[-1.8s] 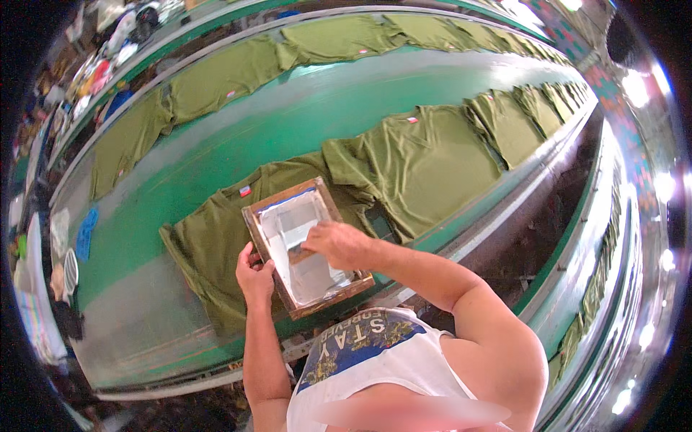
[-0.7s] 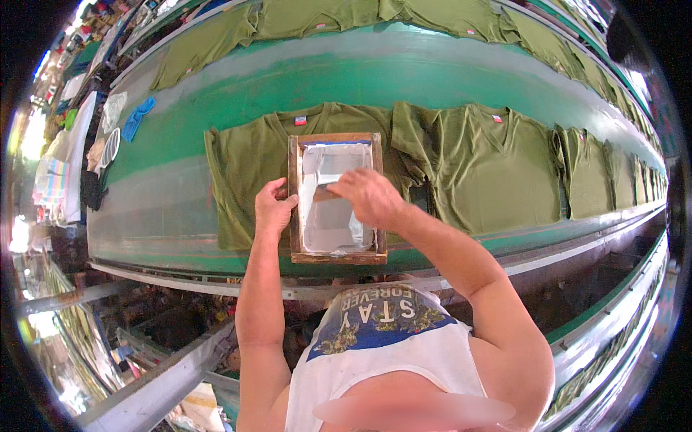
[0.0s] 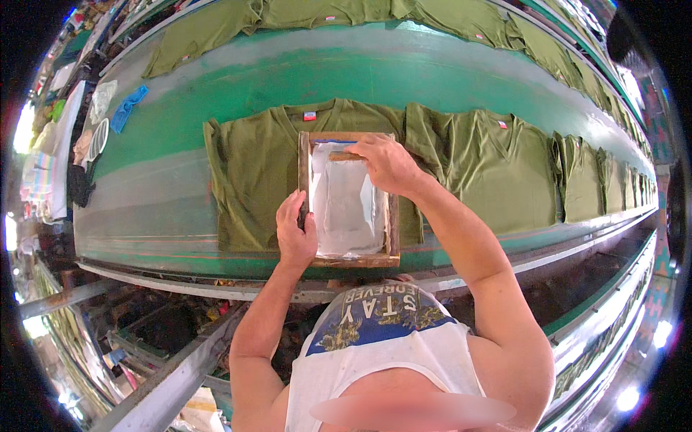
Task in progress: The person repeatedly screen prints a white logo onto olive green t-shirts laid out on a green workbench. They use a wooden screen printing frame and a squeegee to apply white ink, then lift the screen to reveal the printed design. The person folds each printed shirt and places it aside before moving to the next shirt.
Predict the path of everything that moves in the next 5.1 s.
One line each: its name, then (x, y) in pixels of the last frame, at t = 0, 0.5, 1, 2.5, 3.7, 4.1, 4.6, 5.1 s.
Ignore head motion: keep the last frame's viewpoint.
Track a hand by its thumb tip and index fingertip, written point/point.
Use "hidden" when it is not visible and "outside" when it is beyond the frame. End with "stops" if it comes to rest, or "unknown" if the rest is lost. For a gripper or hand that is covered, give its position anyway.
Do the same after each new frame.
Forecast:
wooden screen printing frame: (349, 200) (348, 199) (348, 204) (542, 209) (529, 201) stops
small wooden squeegee: (347, 157) (349, 242) (570, 243) (570, 243) (570, 243) (570, 243) (560, 233) (551, 214)
left hand: (309, 215)/(303, 192) (311, 216)/(304, 195) (311, 219)/(310, 197) (518, 226)/(525, 213) (494, 218)/(496, 211) (495, 218)/(496, 213) (492, 207)/(484, 188) (494, 208)/(486, 185)
right hand: (365, 158)/(349, 146) (366, 255)/(347, 242) (372, 262)/(371, 237) (554, 231)/(554, 218) (538, 224)/(540, 212) (540, 246)/(543, 231) (536, 247)/(530, 233) (532, 231)/(528, 216)

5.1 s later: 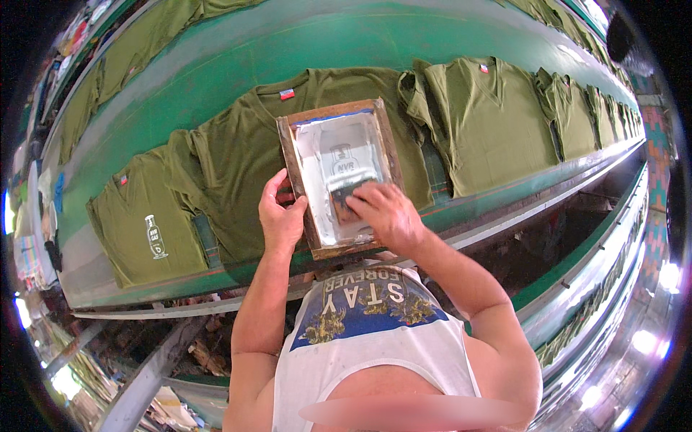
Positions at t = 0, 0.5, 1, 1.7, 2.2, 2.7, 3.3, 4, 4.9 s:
small wooden squeegee: (350, 202) (342, 176) (342, 174) (357, 238) stops
olive green t-shirt: (145, 222) (145, 222) (145, 222) (145, 222) (145, 222) (145, 222) (145, 222) (145, 222) (121, 219)
left hand: (305, 197)/(288, 171) (307, 199)/(284, 172) (304, 197)/(282, 173) (303, 187)/(282, 165) (270, 231)/(261, 208) (193, 278)/(186, 264) (168, 299)/(159, 290) (167, 278)/(156, 261) (79, 233)/(70, 217)
right hand: (367, 218)/(351, 200) (367, 180)/(345, 168) (363, 178)/(344, 167) (363, 260)/(350, 239) (296, 292)/(282, 292) (223, 314)/(218, 313) (218, 306)/(217, 302) (218, 257)/(214, 252) (159, 281)/(148, 260)

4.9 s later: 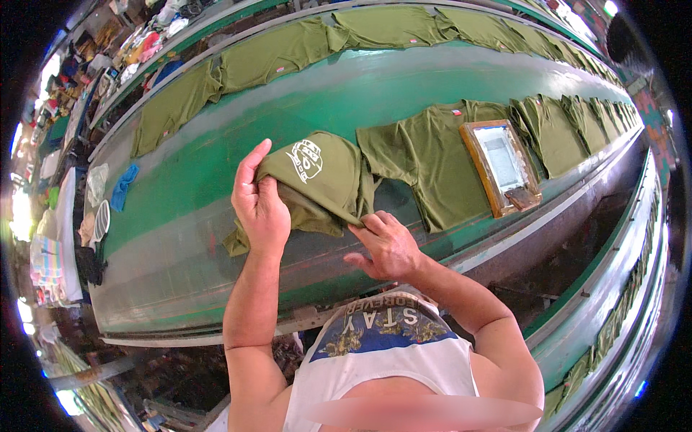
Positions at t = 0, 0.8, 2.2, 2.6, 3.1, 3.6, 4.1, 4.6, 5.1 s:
small wooden squeegee: (520, 198) (520, 198) (520, 198) (520, 198) (520, 198) (520, 198) (515, 194) (517, 198) (496, 148)
olive green t-shirt: (316, 181) (269, 197) (308, 103) stops
left hand: (264, 172)/(266, 142) (167, 160)/(174, 136) (285, 166)/(277, 149) (287, 179)/(276, 164) (348, 174)/(340, 156) (456, 170)/(446, 158) (456, 174)/(444, 159) (461, 175)/(448, 159) (467, 175)/(452, 164)
right hand: (356, 257)/(352, 228) (338, 210)/(352, 197) (363, 136)/(358, 135) (393, 228)/(384, 223) (458, 250)/(460, 246) (525, 217)/(526, 205) (516, 200)/(507, 194) (519, 211)/(511, 199) (499, 157)/(489, 149)

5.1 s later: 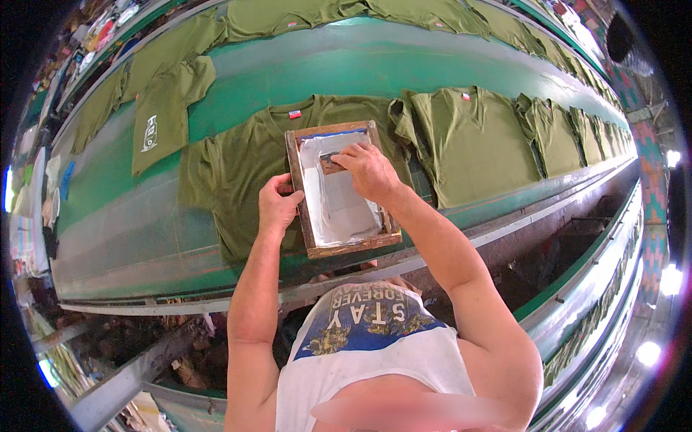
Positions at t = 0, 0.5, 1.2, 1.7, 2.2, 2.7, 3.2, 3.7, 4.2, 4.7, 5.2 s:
small wooden squeegee: (337, 162) (336, 148) (344, 223) (336, 147) (351, 232) (337, 171) (348, 205) (338, 158) (349, 237) (354, 246) (354, 246)
left hand: (303, 193)/(293, 176) (301, 194)/(293, 178) (303, 195)/(296, 179) (301, 194)/(292, 179) (300, 194)/(292, 180) (301, 193)/(292, 178) (302, 192)/(295, 178) (300, 191)/(293, 177) (295, 195)/(287, 181) (299, 213)/(287, 191) (304, 222)/(298, 206)
right hand: (354, 172)/(337, 161) (354, 157)/(336, 144) (364, 225)/(345, 221) (348, 147)/(336, 143) (365, 232)/(352, 227) (357, 175)/(336, 168) (368, 202)/(351, 194) (358, 158)/(339, 152) (368, 250)/(349, 237) (394, 226)/(389, 206) (395, 217)/(394, 189)

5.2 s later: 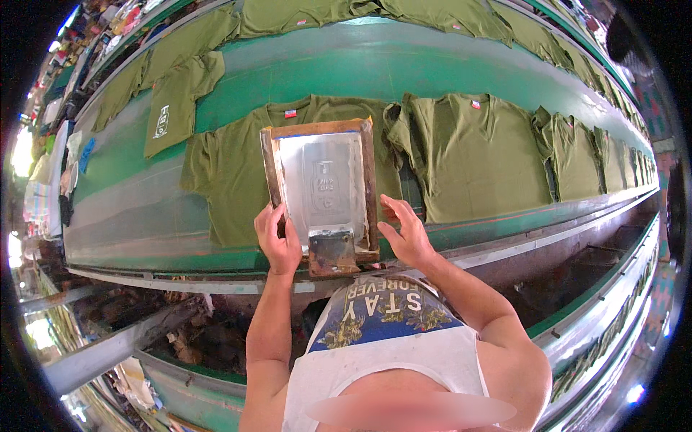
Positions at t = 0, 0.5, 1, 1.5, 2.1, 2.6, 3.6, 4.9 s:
wooden screen printing frame: (322, 194) (343, 182) (509, 178) (521, 176) (514, 171) stops
small wooden squeegee: (332, 253) (332, 253) (332, 253) (332, 253) (332, 253) (332, 253) (489, 214) (505, 147)
left hand: (288, 220)/(282, 204) (294, 216)/(287, 202) (466, 202)/(469, 181) (483, 195)/(486, 184) (474, 191)/(476, 184) (475, 193)/(475, 186) (469, 174)/(460, 156) (470, 177)/(457, 157)
right hand: (380, 226)/(382, 197) (387, 226)/(392, 193) (525, 209)/(524, 192) (535, 198)/(532, 188) (527, 194)/(525, 183) (529, 194)/(525, 183) (521, 221)/(514, 208) (518, 156)/(508, 145)

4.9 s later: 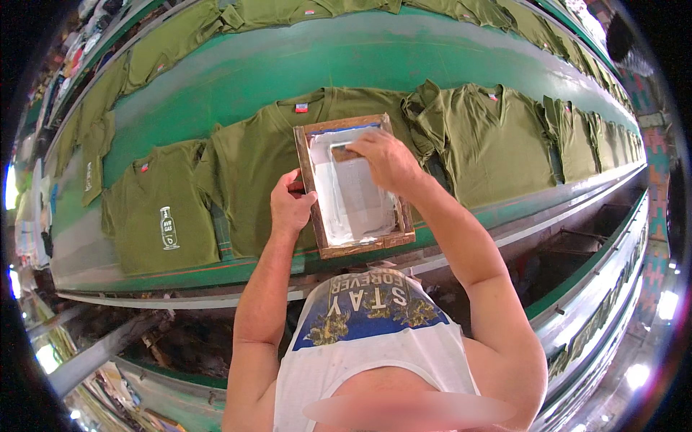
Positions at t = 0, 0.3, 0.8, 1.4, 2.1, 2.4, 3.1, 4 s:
small wooden squeegee: (348, 152) (349, 176) (361, 238) (369, 238) stops
olive green t-shirt: (161, 211) (161, 211) (161, 211) (161, 211) (161, 211) (161, 211) (152, 202) (100, 227)
left hand: (316, 194)/(303, 171) (312, 194)/(295, 174) (306, 190)/(289, 171) (309, 191)/(300, 172) (183, 267)/(167, 252) (180, 270)/(162, 252) (128, 230)/(121, 216) (49, 222)/(39, 213)
right hand: (371, 159)/(352, 149) (368, 181)/(351, 173) (369, 255)/(355, 239) (333, 286)/(337, 288) (235, 272)/(224, 261) (236, 261)/(231, 256) (211, 264)/(196, 255) (106, 242)/(99, 245)

